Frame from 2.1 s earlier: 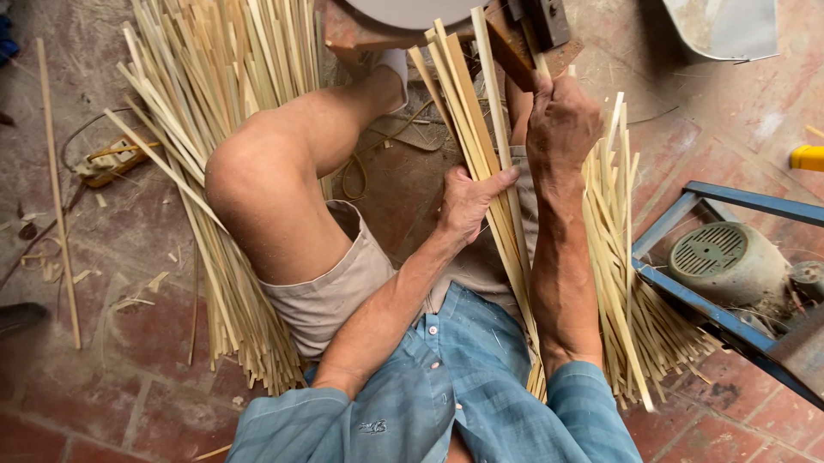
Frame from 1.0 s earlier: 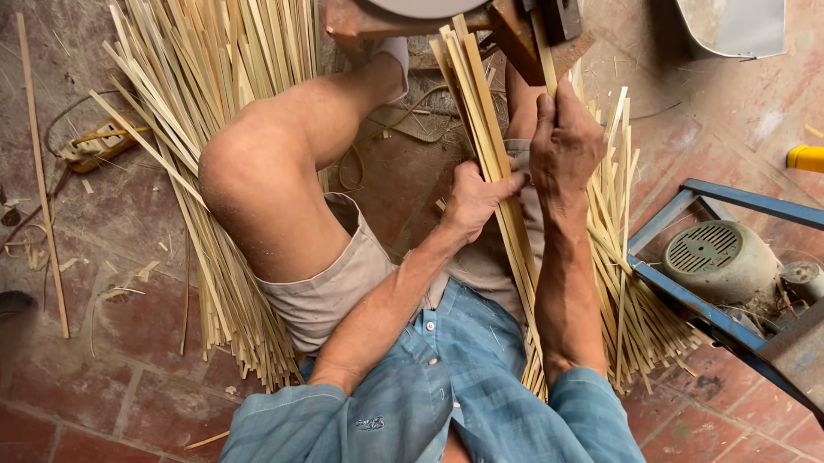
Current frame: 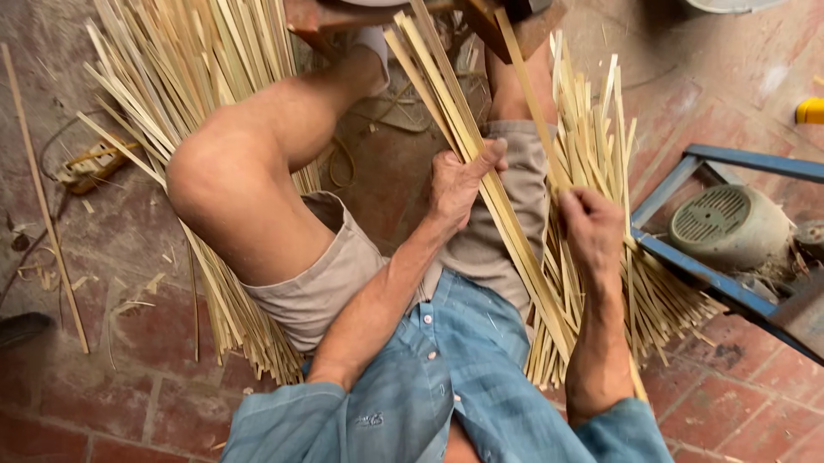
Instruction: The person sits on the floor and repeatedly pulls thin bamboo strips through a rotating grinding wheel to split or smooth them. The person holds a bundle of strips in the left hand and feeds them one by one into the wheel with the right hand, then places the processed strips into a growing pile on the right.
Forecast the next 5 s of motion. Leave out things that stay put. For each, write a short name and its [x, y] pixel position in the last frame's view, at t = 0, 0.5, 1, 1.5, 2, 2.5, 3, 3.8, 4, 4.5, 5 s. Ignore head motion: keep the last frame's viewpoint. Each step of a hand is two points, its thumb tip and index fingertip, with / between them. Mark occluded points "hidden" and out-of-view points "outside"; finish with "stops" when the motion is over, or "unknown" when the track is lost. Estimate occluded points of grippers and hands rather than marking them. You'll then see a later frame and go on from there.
thin bamboo strip: [564, 190] [528, 63] hidden hidden hidden hidden hidden hidden hidden hidden hidden
thin bamboo strip: hidden hidden hidden [574, 196] [531, 78] hidden hidden hidden hidden hidden hidden
thin bamboo strip: hidden hidden hidden hidden hidden [541, 167] [523, 67] hidden hidden hidden hidden
thin bamboo strip: hidden hidden hidden hidden hidden hidden hidden [567, 215] [568, 182] [535, 86] hidden
left hand: [500, 151]/[502, 155] [504, 155]/[498, 150] [510, 158]/[505, 155] [511, 176]/[507, 156] [507, 164]/[509, 164] [508, 156]/[508, 155] [514, 181]/[511, 172] [500, 153]/[508, 152] [507, 161]/[512, 153] stops
right hand: [563, 193]/[558, 194] [528, 66]/[518, 68] [547, 197]/[553, 176] [548, 124]/[553, 109] [533, 93]/[536, 90] [544, 184]/[548, 169] [524, 74]/[531, 72] [554, 198]/[563, 179] [557, 161]/[568, 141] [532, 102]/[538, 83] [534, 187]/[539, 169]

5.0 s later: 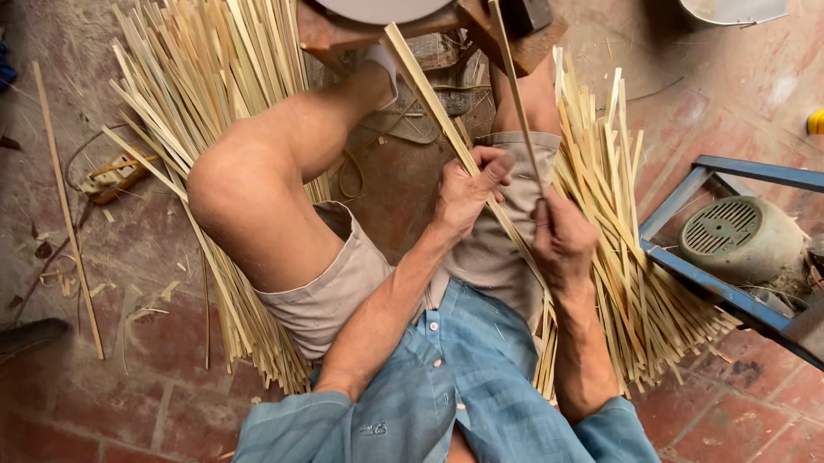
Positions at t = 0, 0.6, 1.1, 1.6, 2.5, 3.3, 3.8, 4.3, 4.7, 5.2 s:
small bundle of bamboo strips: [492, 201] [491, 188] [506, 189] [510, 188] [502, 196] [509, 186] hidden hidden hidden hidden
thick bundle of bamboo strips: hidden hidden hidden hidden hidden hidden hidden hidden [211, 289] [244, 220]
thin bamboo strip: [538, 180] [524, 72] [548, 238] [562, 248] [539, 114] hidden hidden hidden hidden hidden
thin bamboo strip: hidden hidden hidden hidden hidden hidden [550, 133] [549, 106] [574, 216] hidden
left hand: [506, 158]/[509, 156] [496, 153]/[503, 143] [510, 165]/[514, 152] [511, 168]/[512, 154] [507, 166]/[512, 155] [517, 171]/[518, 170] [518, 175]/[524, 166] [522, 189]/[529, 179] [136, 246]/[139, 249] [255, 194]/[186, 194]
right hand: [535, 186]/[539, 168] [516, 79]/[526, 55] [562, 265]/[553, 252] [570, 260]/[560, 246] [544, 124]/[542, 108] [585, 210]/[600, 192] [547, 136]/[555, 123] [555, 136]/[561, 141] [555, 244]/[565, 237] [510, 265]/[519, 256]

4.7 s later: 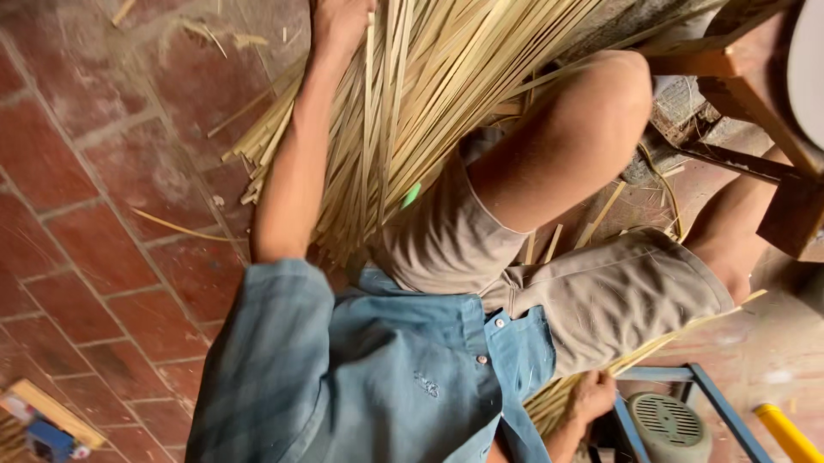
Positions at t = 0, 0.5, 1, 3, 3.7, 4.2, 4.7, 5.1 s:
thick bundle of bamboo strips: [380, 90] [424, 65] [379, 70] [556, 367] [559, 312] outside [588, 350] [594, 331]
left hand: outside [455, 59]/outside [390, 33]/[378, 17] [456, 443]/[543, 389] [485, 456]/[550, 415] outside [645, 369]/[689, 353] [692, 330]/[727, 307]
right hand: [602, 354]/[606, 356] [568, 335]/[573, 334] [633, 369]/[632, 358] [543, 310]/[625, 321] [452, 291]/[511, 274] outside [503, 414]/[532, 363] [564, 391]/[587, 360]

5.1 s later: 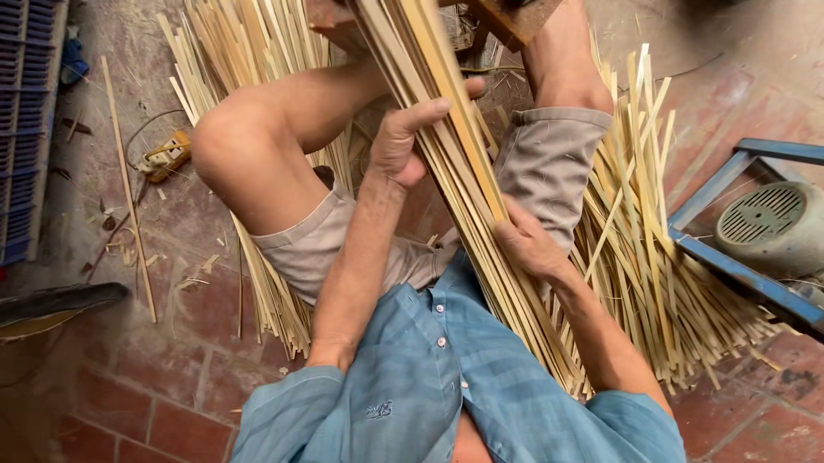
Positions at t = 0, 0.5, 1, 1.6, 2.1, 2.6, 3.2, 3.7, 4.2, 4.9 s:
thick bundle of bamboo strips: [461, 180] [472, 164] [453, 161] [446, 158] [448, 159] [454, 158] stops
thin bamboo strip: [479, 161] [491, 120] [504, 130] [513, 120] [488, 69] hidden hidden hidden hidden hidden
thin bamboo strip: hidden hidden [477, 122] [473, 124] [479, 115] [487, 127] [476, 51] hidden hidden hidden
thin bamboo strip: hidden hidden hidden hidden hidden hidden hidden hidden [547, 174] [496, 70]
left hand: [445, 112]/[447, 83] [453, 102]/[459, 82] [448, 110]/[447, 98] [449, 111]/[447, 96] [452, 119]/[452, 106] [462, 121]/[459, 112] [462, 125]/[457, 115] [466, 120]/[460, 111] [468, 124]/[459, 120] [469, 125]/[459, 119]
right hand: [495, 228]/[488, 199] [490, 132]/[487, 119] [508, 145]/[503, 137] [521, 133]/[515, 125] [492, 82]/[489, 64] [508, 142]/[501, 137] [477, 51]/[480, 66] [538, 139]/[545, 135] [529, 131]/[530, 130] [500, 79]/[510, 90]

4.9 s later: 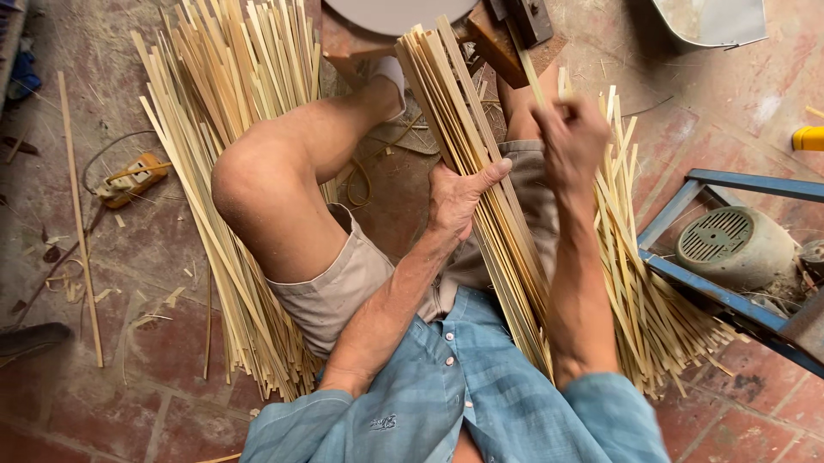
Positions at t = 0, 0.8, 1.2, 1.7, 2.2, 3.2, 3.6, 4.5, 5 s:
thick bundle of bamboo strips: [487, 203] [492, 211] [492, 199] [503, 206] [495, 214] [500, 218] [498, 212] [496, 221] [491, 211]
thin bamboo strip: hidden [595, 251] [588, 223] hidden hidden hidden hidden hidden hidden
thin bamboo strip: hidden hidden hidden hidden hidden hidden hidden [544, 192] [587, 231]
right hand: [542, 108]/[552, 118] [545, 142]/[550, 137] [521, 66]/[524, 80] [548, 201]/[556, 187] [534, 126]/[542, 131] [547, 193]/[553, 177] [531, 106]/[537, 106] [538, 198]/[542, 181] [521, 95]/[530, 103]

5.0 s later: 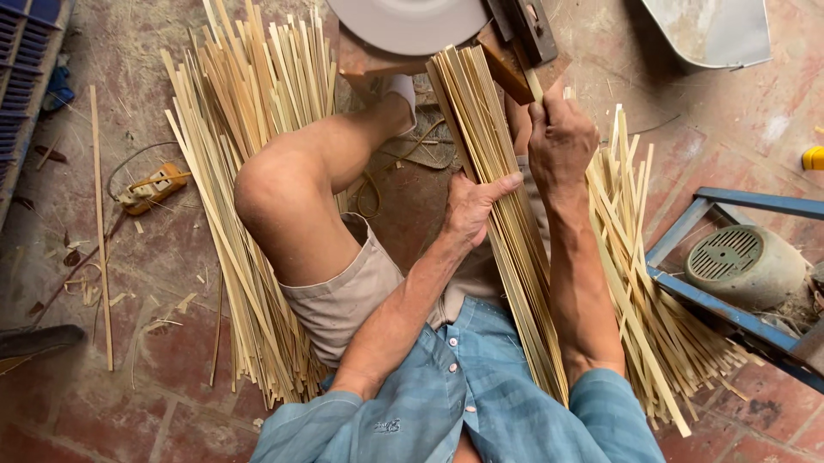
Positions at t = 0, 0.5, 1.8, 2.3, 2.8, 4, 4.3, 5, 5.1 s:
thick bundle of bamboo strips: [502, 216] [508, 223] [513, 219] [518, 219] [505, 213] [504, 215] [505, 212] [504, 207] [503, 215]
thin bamboo strip: [599, 238] [608, 226] [632, 277] hidden hidden hidden hidden hidden hidden
thin bamboo strip: hidden hidden hidden hidden [537, 191] [613, 234] [594, 216] [584, 187] [602, 215]
right hand: [534, 104]/[543, 112] [581, 188]/[596, 184] [591, 209]/[607, 201] [624, 181]/[684, 160] [532, 205]/[537, 205] [585, 180]/[589, 170] [554, 119]/[558, 114] [553, 118]/[562, 127] [584, 163]/[588, 169]

